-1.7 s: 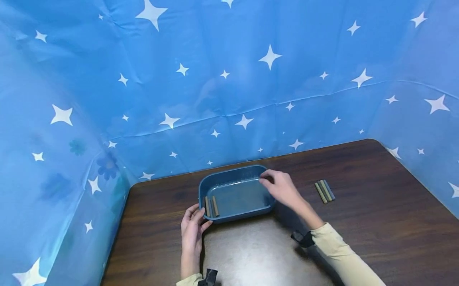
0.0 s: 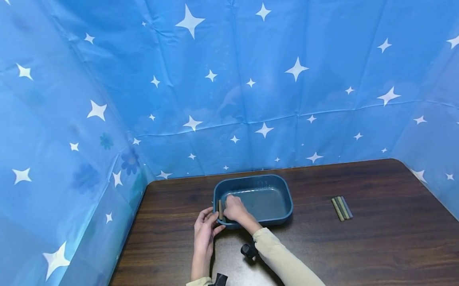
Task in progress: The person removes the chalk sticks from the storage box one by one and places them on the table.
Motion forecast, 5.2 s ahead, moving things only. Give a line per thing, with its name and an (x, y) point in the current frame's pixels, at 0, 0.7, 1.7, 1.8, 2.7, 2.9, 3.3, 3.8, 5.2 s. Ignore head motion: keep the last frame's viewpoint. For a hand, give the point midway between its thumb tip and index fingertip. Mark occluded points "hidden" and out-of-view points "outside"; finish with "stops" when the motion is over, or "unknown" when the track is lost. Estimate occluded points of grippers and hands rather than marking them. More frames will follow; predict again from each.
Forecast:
pinkish-brown chalk stick: hidden (224, 209) (252, 186) (257, 184) (307, 174) (315, 174) (340, 178) (353, 194) hidden
right hand: (222, 204) (220, 199) (245, 177) (250, 175) (298, 166) (305, 167) (327, 172) (340, 187) (333, 182)

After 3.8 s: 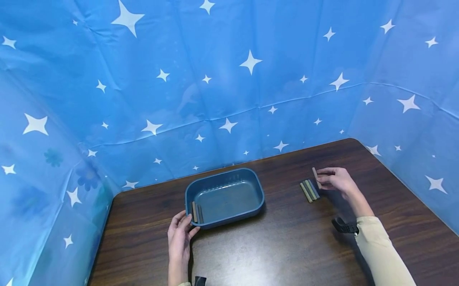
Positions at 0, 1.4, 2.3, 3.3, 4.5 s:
pinkish-brown chalk stick: (316, 178) hidden (316, 187) stops
right hand: (305, 172) (299, 169) (231, 174) (193, 198) (191, 199)

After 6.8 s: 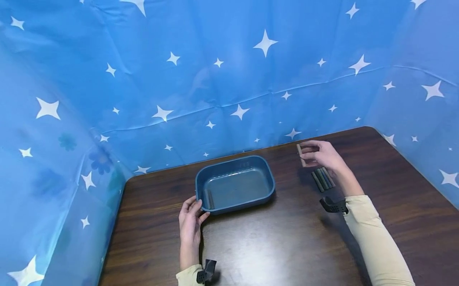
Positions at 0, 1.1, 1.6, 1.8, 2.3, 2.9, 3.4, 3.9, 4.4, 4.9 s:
orange-brown chalk stick: (301, 155) (334, 174) stops
right hand: (290, 149) (321, 168) (320, 168) (319, 163) (296, 150) (253, 157) (221, 172) (207, 184) (201, 188) (202, 188)

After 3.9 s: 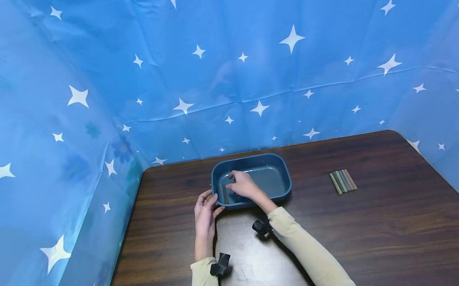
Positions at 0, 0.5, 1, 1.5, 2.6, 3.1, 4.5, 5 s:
blue-gray chalk stick: (221, 193) (221, 192) (221, 191) (226, 185) (288, 154) (315, 150) (356, 176) (355, 178)
right hand: (222, 179) (216, 183) (217, 183) (221, 179) (277, 147) (303, 145) (343, 170) (343, 170)

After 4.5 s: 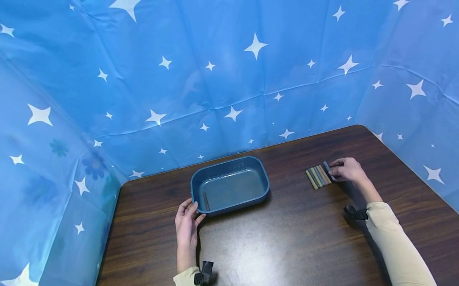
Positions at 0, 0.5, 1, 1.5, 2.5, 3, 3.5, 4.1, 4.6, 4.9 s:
dark gray chalk stick: (207, 201) (207, 201) (207, 201) (207, 201) (207, 201) (207, 201) (201, 196) (202, 197) (218, 177) (246, 163)
right hand: (317, 166) (318, 166) (307, 155) (267, 154) (204, 188) (198, 192) (197, 192) (196, 191) (212, 171) (237, 159)

